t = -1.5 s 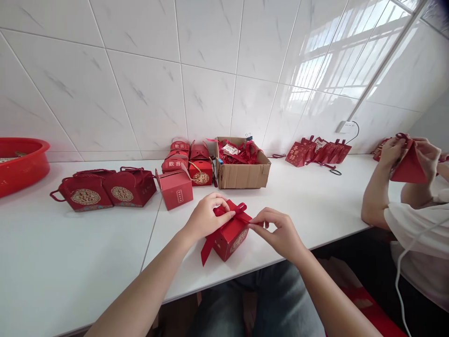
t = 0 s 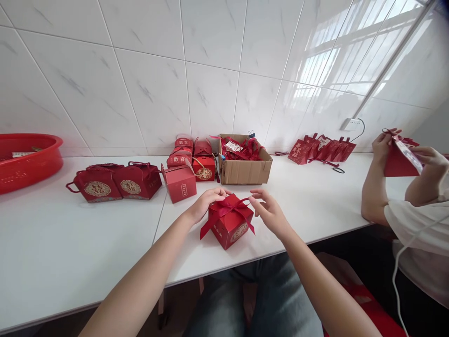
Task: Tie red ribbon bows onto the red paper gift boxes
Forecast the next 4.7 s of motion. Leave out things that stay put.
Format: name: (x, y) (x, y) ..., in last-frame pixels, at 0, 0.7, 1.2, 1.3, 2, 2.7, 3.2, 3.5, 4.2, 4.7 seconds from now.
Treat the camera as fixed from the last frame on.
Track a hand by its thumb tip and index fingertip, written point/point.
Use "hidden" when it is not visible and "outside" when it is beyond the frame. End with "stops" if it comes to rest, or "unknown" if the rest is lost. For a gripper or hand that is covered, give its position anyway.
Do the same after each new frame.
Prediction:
red gift box with ribbon bow: (230, 223) (231, 222) (231, 223) (231, 223) (230, 222) (231, 224) (231, 223) (233, 225) (298, 185) (326, 156)
left hand: (226, 197)/(225, 202) (229, 195)/(231, 197) (228, 193)/(233, 195) (229, 194)/(234, 196) (230, 195)/(225, 204) (237, 207)/(236, 211) (237, 206)/(236, 211) (235, 195)/(236, 196) (226, 186)/(228, 185) (231, 195)/(226, 187)
right hand: (251, 198)/(251, 193) (243, 200)/(240, 190) (236, 196)/(240, 197) (232, 200)/(240, 200) (232, 205)/(246, 201) (243, 194)/(249, 195) (247, 193)/(252, 198) (256, 208)/(249, 195) (292, 210)/(316, 198) (292, 211)/(302, 206)

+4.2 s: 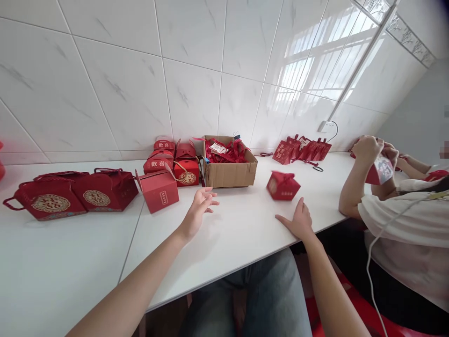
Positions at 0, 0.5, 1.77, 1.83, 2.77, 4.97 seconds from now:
red gift box with ribbon bow: (283, 186) (307, 159) stops
light red double-happiness gift box: (159, 191) (159, 191) (192, 196) (194, 194) (218, 204) (232, 206)
left hand: (210, 194)/(213, 191) (216, 202)/(211, 194) (187, 211)/(179, 192) (188, 210)/(180, 192) (194, 220)/(201, 200) (115, 194)/(76, 187)
right hand: (278, 212)/(300, 199) (278, 214)/(287, 207) (279, 217)/(287, 210) (279, 217)/(287, 210) (278, 217)/(287, 211) (237, 228)/(245, 204)

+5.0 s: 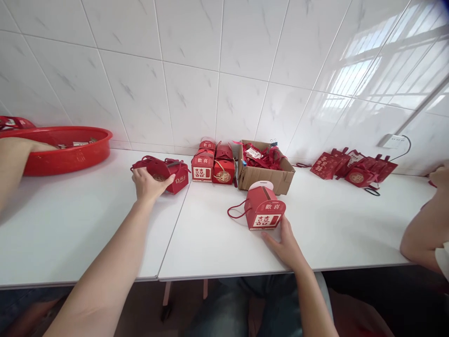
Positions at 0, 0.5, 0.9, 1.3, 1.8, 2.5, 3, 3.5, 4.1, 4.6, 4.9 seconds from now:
light red double-happiness gift box: (264, 208) (265, 207) (265, 207) (264, 207) (265, 207) (266, 206) (266, 205) (266, 205) (266, 205) (258, 208) (255, 212)
dark red gift box with cord handle: (173, 176) (193, 184) (227, 191) (227, 193) (227, 193) (226, 190) (224, 182) stops
dark red gift box with cord handle: (144, 169) (165, 173) (171, 185) (154, 186) (171, 185) (198, 181) stops
left hand: (172, 177)/(151, 167) (198, 182)/(176, 172) (230, 205)/(217, 177) (196, 179)/(181, 166) (185, 179)/(176, 170) (228, 197)/(226, 182) (225, 197)/(223, 176) (225, 196)/(218, 170) (231, 200)/(222, 179) (237, 209)/(233, 194) (240, 215)/(233, 199)

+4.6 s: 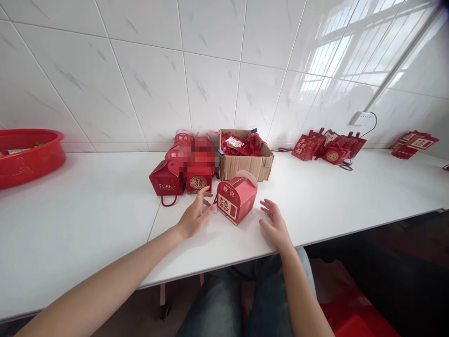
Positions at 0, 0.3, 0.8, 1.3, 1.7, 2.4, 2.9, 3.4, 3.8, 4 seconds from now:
light red double-happiness gift box: (236, 198) (232, 203) (237, 196) (239, 186) (233, 192) (235, 190) (243, 203) (244, 203) (235, 208) (239, 203)
left hand: (215, 203)/(211, 188) (218, 208)/(210, 193) (217, 211)/(219, 204) (220, 210)/(223, 212) (216, 205)/(215, 213) (217, 203)/(218, 192) (220, 210)/(217, 189) (223, 213)/(225, 212) (225, 223)/(224, 196) (216, 205)/(211, 190)
right hand: (262, 222)/(263, 201) (264, 218)/(266, 202) (264, 227)/(260, 205) (258, 227)/(258, 193) (262, 221)/(261, 194) (265, 218)/(265, 198) (264, 223)/(257, 220) (271, 216)/(269, 211) (268, 221)/(263, 203) (262, 225)/(259, 200)

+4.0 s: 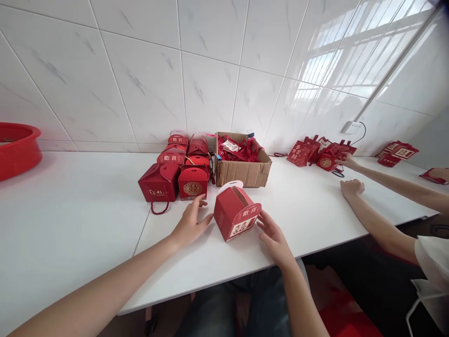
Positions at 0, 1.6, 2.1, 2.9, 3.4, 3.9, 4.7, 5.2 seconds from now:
light red double-happiness gift box: (236, 213) (234, 214) (234, 214) (226, 215) stops
red satin ribbon: hidden hidden (279, 173) (262, 193) (256, 195) stops
left hand: (212, 213)/(207, 197) (210, 213)/(207, 203) (228, 198)/(240, 192) (218, 205)/(218, 204) (221, 202)/(215, 210) stops

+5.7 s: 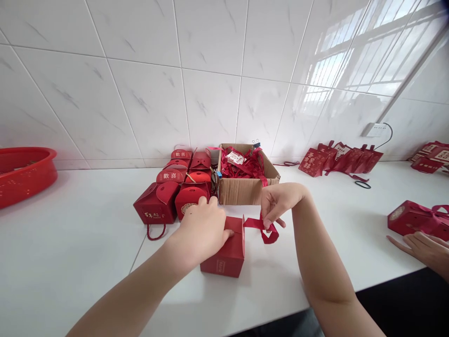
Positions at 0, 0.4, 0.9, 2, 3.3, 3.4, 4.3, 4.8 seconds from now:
light red double-happiness gift box: (224, 248) (225, 248) (225, 247) (220, 248) (218, 250) stops
red satin ribbon: (262, 227) (263, 228) (261, 227) (249, 227) (231, 225) (231, 225) (224, 226) (171, 210)
left hand: (228, 228)/(217, 231) (237, 226)/(233, 240) (237, 220)/(228, 238) (234, 207)/(224, 226) (197, 230)/(185, 235) (198, 229)/(184, 234) (196, 212)/(188, 216) (133, 155)/(152, 168)
right hand: (270, 229)/(266, 231) (270, 230)/(268, 231) (269, 232)/(266, 235) (253, 228)/(249, 231) (209, 220)/(224, 236) (209, 222)/(225, 236) (207, 219)/(228, 222) (220, 239)/(220, 225)

